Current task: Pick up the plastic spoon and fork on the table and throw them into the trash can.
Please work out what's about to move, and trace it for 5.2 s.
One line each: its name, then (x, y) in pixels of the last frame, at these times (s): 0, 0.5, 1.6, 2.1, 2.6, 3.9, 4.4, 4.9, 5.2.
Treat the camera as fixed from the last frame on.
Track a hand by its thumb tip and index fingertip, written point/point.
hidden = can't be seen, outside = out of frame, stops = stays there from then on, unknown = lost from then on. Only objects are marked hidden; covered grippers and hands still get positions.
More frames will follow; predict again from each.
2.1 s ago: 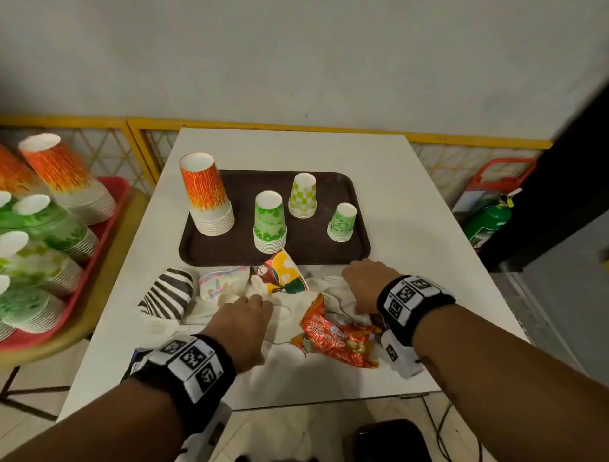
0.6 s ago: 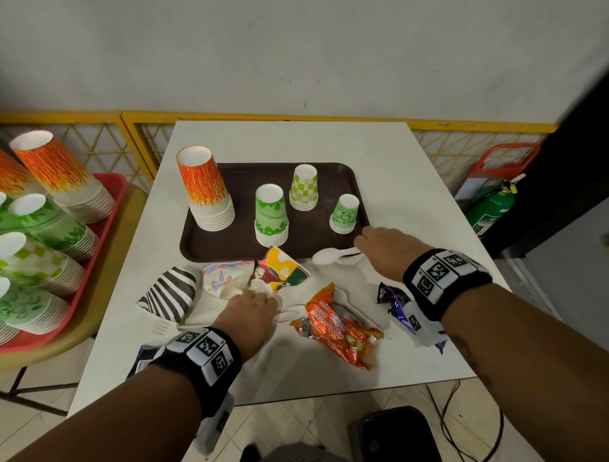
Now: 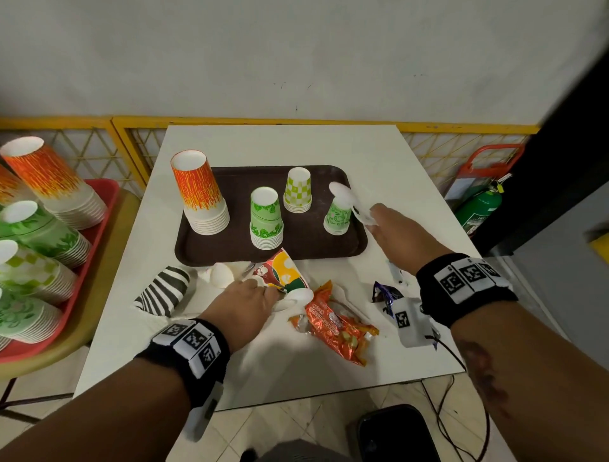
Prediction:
white plastic spoons: (350, 202) (383, 184) outside outside hidden hidden hidden hidden hidden
white plastic spoons: (289, 300) (276, 216) (565, 432) (420, 433) hidden hidden hidden hidden hidden
left hand: (249, 328)/(257, 316) (273, 239)/(264, 233) (572, 452)/(547, 457) (424, 440)/(412, 441) (426, 442)/(411, 446) (163, 334)/(168, 319) (195, 346)/(213, 305) (216, 328)/(225, 313) (221, 318)/(224, 309)
right hand: (369, 225)/(375, 227) (376, 209)/(377, 220) outside outside outside (340, 300)/(346, 292) (349, 292)/(349, 283) (267, 324)/(258, 315) (231, 374)/(220, 354)

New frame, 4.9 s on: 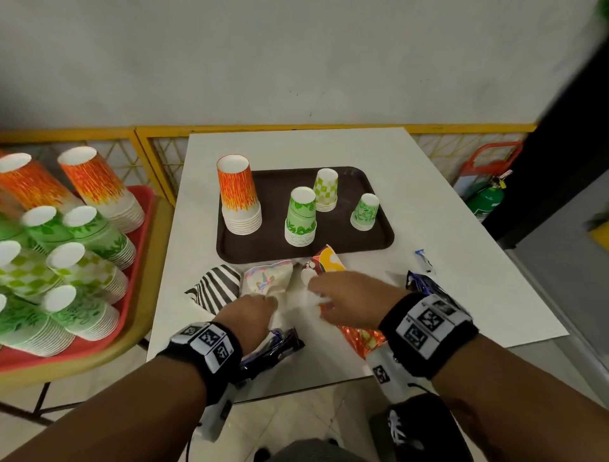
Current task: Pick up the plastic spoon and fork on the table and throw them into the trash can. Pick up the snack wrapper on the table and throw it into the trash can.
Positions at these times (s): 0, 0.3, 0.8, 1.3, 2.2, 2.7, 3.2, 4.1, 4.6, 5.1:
white plastic fork: hidden (290, 299) (309, 253) (552, 179) (461, 427) hidden hidden hidden hidden hidden
white plastic fork: hidden (268, 365) (307, 326) (558, 272) (466, 459) hidden hidden hidden hidden hidden
black snack wrapper: (272, 352) (272, 352) (273, 332) (592, 251) hidden hidden hidden hidden hidden hidden
left hand: (266, 319)/(270, 306) (270, 310)/(270, 301) (277, 269)/(279, 265) (514, 203)/(496, 218) (441, 424)/(449, 428) (448, 423)/(435, 411) unknown
right hand: (322, 310)/(312, 302) (288, 359)/(275, 342) (316, 324)/(301, 311) (533, 276)/(530, 281) outside/(451, 458) (448, 461)/outside unknown

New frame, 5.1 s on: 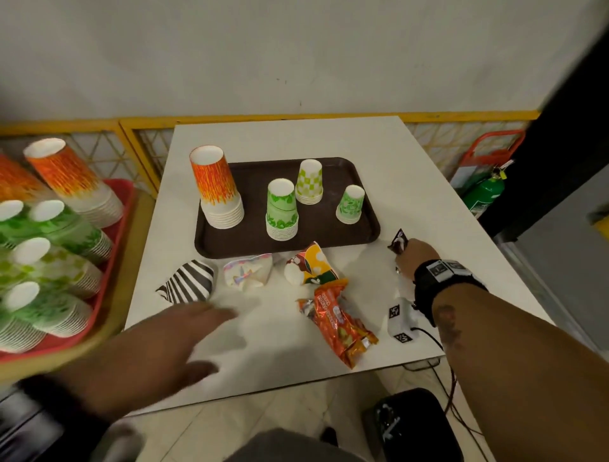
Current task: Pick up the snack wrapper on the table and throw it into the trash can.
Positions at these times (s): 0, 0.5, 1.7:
blue snack wrapper: hidden (395, 276) (396, 261)
orange snack wrapper: (337, 322) (351, 333) (345, 267)
crushed yellow patterned paper cup: (311, 266) (311, 266) (381, 284)

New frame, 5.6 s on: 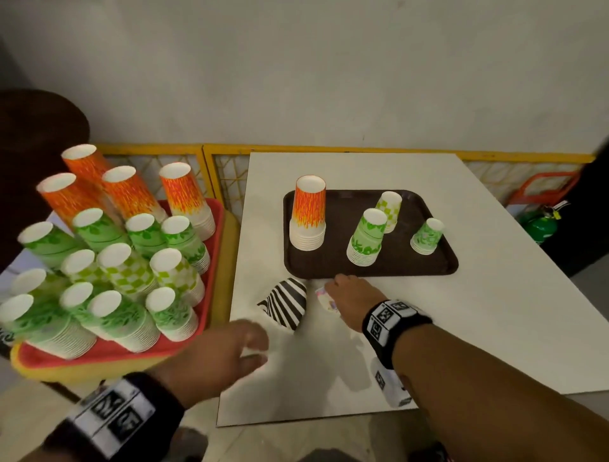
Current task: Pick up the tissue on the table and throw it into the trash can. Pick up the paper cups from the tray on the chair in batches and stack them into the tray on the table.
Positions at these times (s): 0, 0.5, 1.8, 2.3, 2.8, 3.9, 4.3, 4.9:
crumpled white pastel paper: hidden (358, 299) outside outside hidden hidden hidden hidden
crushed zebra-striped paper cup: (285, 303) (303, 304) outside hidden hidden hidden hidden hidden

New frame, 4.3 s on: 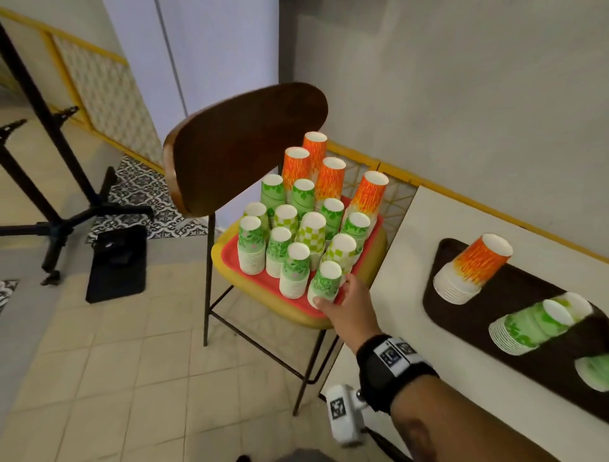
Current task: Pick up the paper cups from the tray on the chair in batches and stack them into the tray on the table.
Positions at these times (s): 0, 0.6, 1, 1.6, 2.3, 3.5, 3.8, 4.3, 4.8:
green floral paper cup stack: (324, 282) (323, 282) (322, 282) (329, 280) (339, 277) outside (603, 348) (596, 361) hidden
green floral paper cup stack: (295, 271) (295, 271) (295, 271) (296, 264) (305, 261) outside outside hidden hidden

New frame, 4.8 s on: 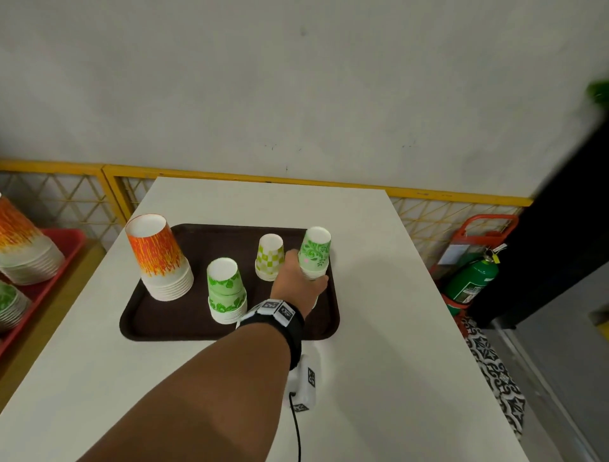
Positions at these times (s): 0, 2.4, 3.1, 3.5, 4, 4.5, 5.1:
green floral paper cup stack: hidden hidden outside outside outside (241, 172) (319, 232)
green floral paper cup stack: outside outside outside outside outside (136, 180) (225, 166)

